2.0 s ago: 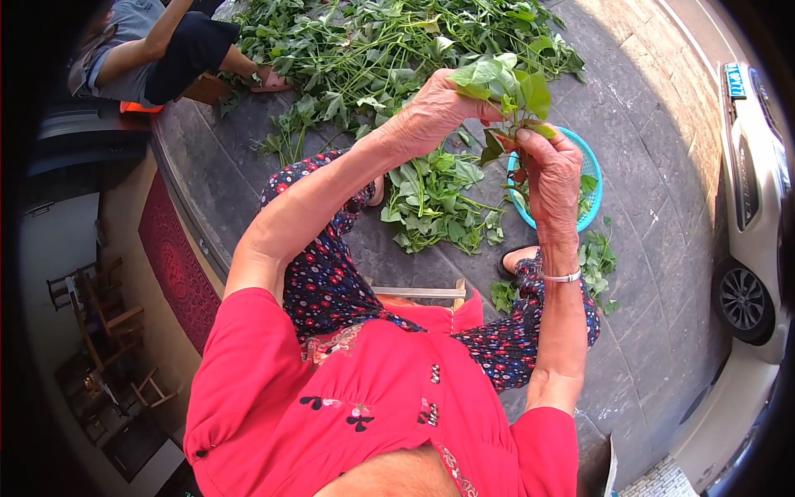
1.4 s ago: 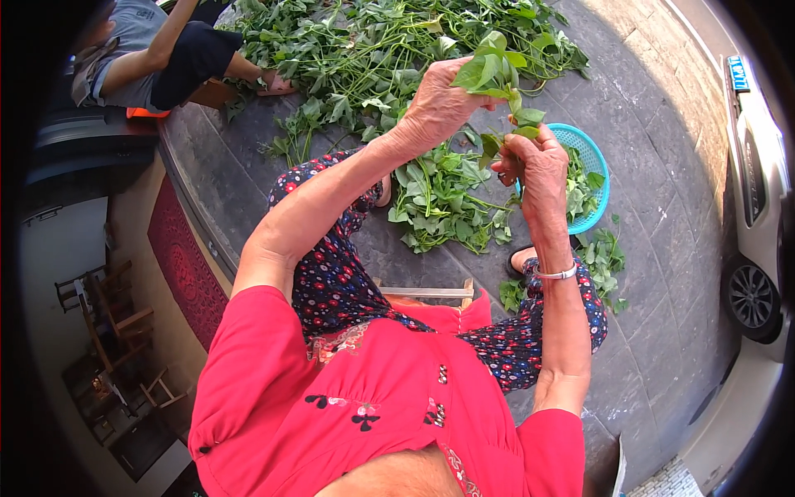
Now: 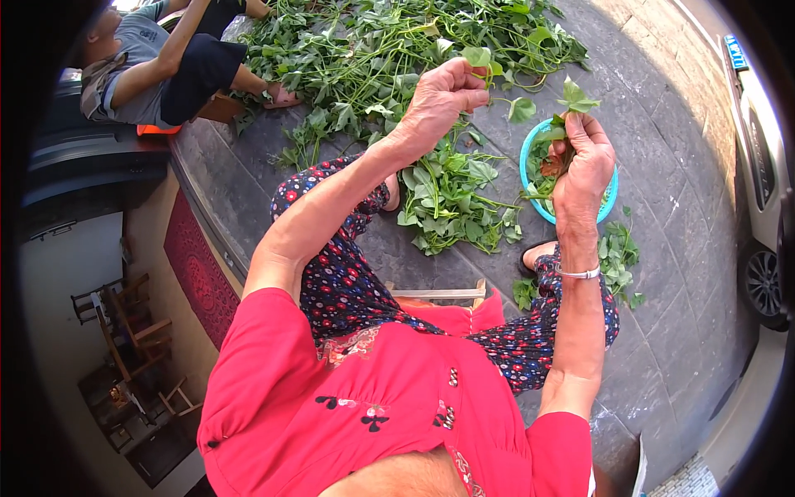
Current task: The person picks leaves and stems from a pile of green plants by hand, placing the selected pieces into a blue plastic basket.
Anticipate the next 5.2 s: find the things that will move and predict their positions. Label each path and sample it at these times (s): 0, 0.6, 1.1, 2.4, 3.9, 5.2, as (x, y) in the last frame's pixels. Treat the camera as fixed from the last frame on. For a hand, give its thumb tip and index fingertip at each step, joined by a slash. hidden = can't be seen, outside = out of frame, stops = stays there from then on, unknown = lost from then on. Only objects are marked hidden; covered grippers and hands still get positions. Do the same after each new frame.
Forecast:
leafy green sprig: (565, 124) (709, 260) hidden hidden hidden hidden
left hand: (487, 97)/(491, 77) (512, 130)/(517, 115) (498, 168)/(499, 162) (388, 45)/(394, 38) (483, 67)/(480, 51) (476, 58)/(505, 74)
right hand: (573, 113)/(564, 110) (716, 252)/(723, 253) (603, 300)/(600, 298) (550, 119)/(538, 123) (530, 104)/(534, 102) (530, 105)/(533, 93)

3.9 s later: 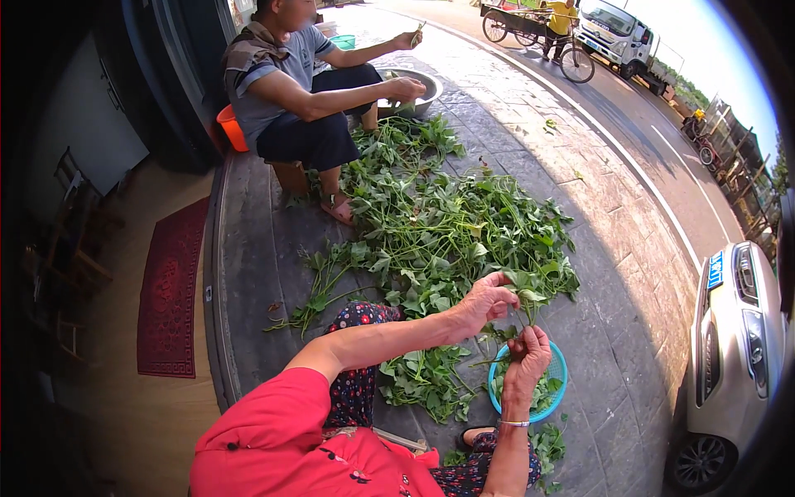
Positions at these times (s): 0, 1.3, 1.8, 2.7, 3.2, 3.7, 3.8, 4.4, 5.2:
leafy green sprig: (524, 311) (529, 310) (519, 316) (535, 317) (533, 320) (531, 314) (531, 318) (522, 322) (542, 349)
left hand: (516, 296)/(518, 283) (521, 295)/(527, 307) (518, 318)/(519, 311) (518, 319)/(518, 315) (508, 334)/(524, 331) (507, 346)/(522, 337) (505, 350)/(522, 341) (528, 315)/(529, 314) (505, 264)/(509, 267)
right hand: (530, 327)/(532, 326) (531, 328)/(536, 321) (526, 326)/(527, 319) (547, 328)/(548, 325) (535, 326)/(524, 321) (533, 331)/(526, 324) (534, 332)/(527, 328) (526, 329)/(521, 322) (568, 349)/(565, 343)

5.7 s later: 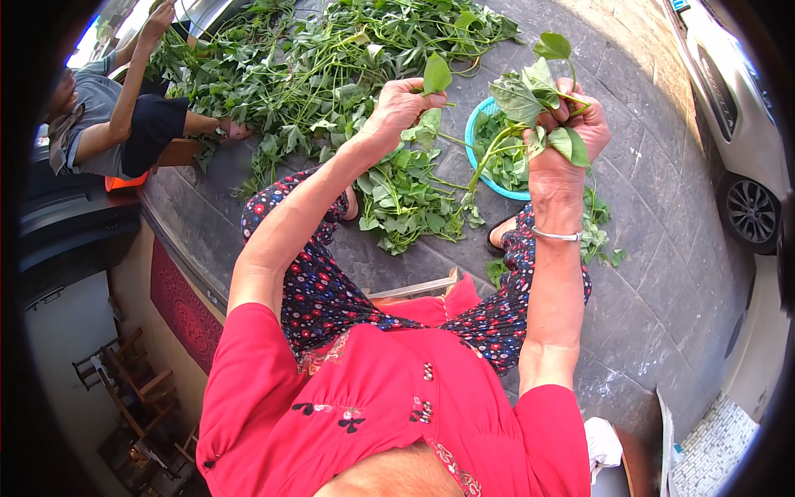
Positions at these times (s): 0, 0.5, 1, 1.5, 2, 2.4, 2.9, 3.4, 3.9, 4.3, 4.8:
leafy green sprig: (532, 106) (587, 115) (573, 120) (574, 112) (578, 119) (645, 193) hidden hidden hidden hidden hidden
leafy green sprig: hidden hidden hidden hidden hidden hidden (447, 193) (433, 197) (422, 139) (460, 80) (457, 71)
left hand: (447, 101)/(449, 97) (518, 145)/(519, 130) (479, 149)/(480, 155) (540, 143)/(531, 129) (533, 146)/(527, 133) (430, 164)/(430, 162) (436, 189)/(437, 186) (431, 188)/(428, 187) (406, 148)/(410, 140) (349, 63)/(355, 63) (375, 56)/(384, 54)
right hand: (575, 97)/(569, 98) (636, 120)/(632, 107) (623, 115)/(616, 103) (618, 119)/(610, 109) (627, 125)/(621, 116) (673, 181)/(666, 173) (573, 266)/(576, 267) (586, 144)/(582, 135) (415, 151)/(416, 120) (480, 94)/(478, 104) (461, 90)/(457, 87)

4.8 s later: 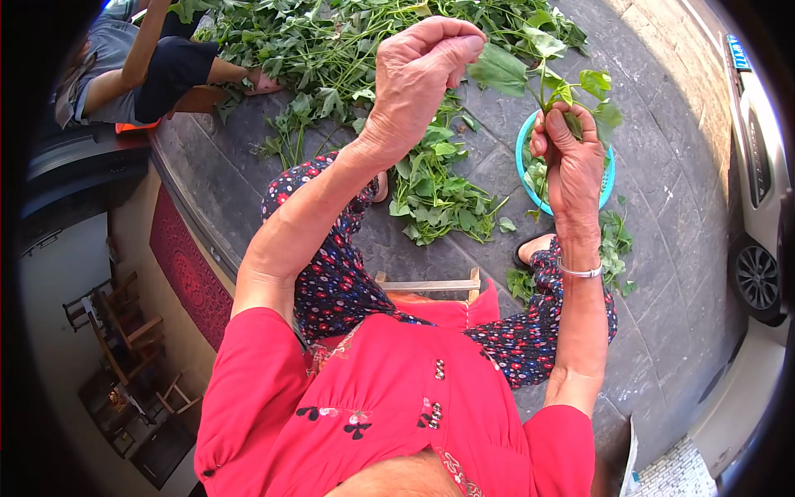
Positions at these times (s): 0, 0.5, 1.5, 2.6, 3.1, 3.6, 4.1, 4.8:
leafy green sprig: (555, 89) (526, 108) (545, 95) (521, 103) (517, 105) (465, 174) (557, 179) hidden
left hand: (478, 48)/(487, 47) (519, 93)/(524, 81) (449, 36)/(465, 34) (510, 91)/(511, 83) (504, 91)/(505, 82) (539, 144)/(535, 135) (481, 185)/(483, 181) (459, 210)/(455, 205)
right hand: (557, 113)/(549, 105) (543, 108)/(537, 103) (554, 117)/(547, 98) (533, 131)/(525, 113) (536, 134)/(527, 118) (448, 221)/(448, 219) (595, 215)/(598, 193) (628, 229)/(638, 209)

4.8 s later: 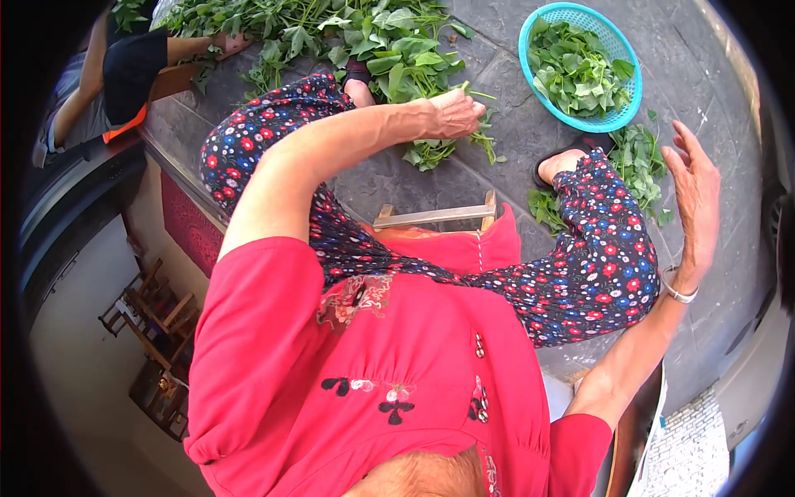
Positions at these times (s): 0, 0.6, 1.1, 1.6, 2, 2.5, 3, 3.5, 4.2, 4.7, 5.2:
leafy green sprig: (472, 127) (409, 36) outside outside (468, 5) (472, 14) (491, 2) (476, 73) (503, 35) (529, 1) (534, 10)
left hand: (463, 126)/(457, 121) (389, 66)/(397, 52) (435, 5)/outside outside outside (457, 9)/outside outside (573, 40)/(571, 29) (588, 52)/(589, 50) (527, 2)/outside (531, 5)/outside
right hand: (672, 148)/(681, 124) (496, 73)/(493, 49) (494, 31)/outside (469, 8)/(461, 5) (475, 14)/(464, 16) (478, 18)/(474, 26) (521, 19)/(509, 27) (465, 110)/(466, 114) (480, 121)/(481, 123) (501, 45)/(497, 39) (549, 30)/(528, 30)

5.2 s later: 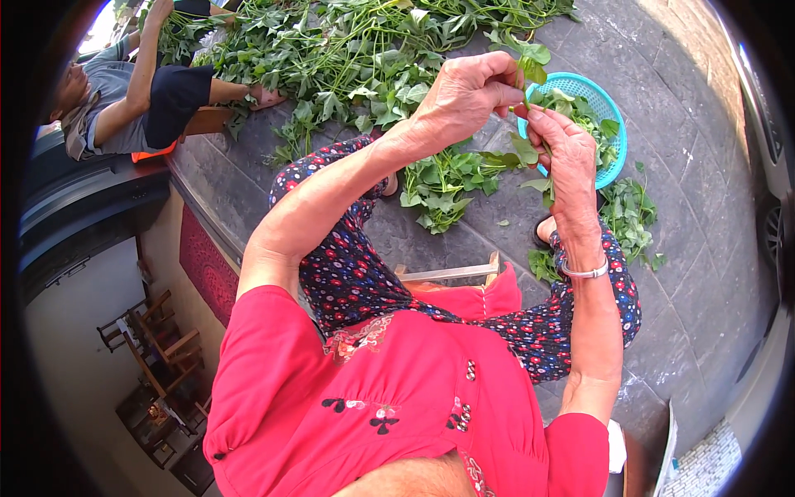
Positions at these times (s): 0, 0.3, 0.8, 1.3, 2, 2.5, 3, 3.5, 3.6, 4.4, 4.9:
leafy green sprig: (524, 99) (557, 117) (547, 112) (506, 166) (550, 135) (538, 113) (706, 220) hidden hidden hidden hidden
long leafy green stem: hidden hidden hidden hidden hidden hidden (507, 161) (484, 177) (473, 155) (446, 118) (431, 77)
left hand: (522, 96)/(519, 91) (523, 166)/(529, 162) (548, 117)/(548, 115) (586, 119)/(609, 103) (538, 137)/(540, 124) (526, 92)/(532, 99) (499, 156)/(501, 155) (473, 179)/(471, 176) (466, 166)/(461, 161) (401, 114)/(406, 93) (364, 91)/(360, 77)
right hand: (535, 114)/(520, 115) (571, 112)/(560, 112) (531, 127)/(533, 124) (502, 136)/(495, 146) (564, 107)/(548, 102) (570, 103)/(561, 98) (732, 245)/(737, 235) (611, 250)/(620, 243) (634, 226)/(638, 218) (473, 111)/(473, 122) (515, 88)/(506, 87)

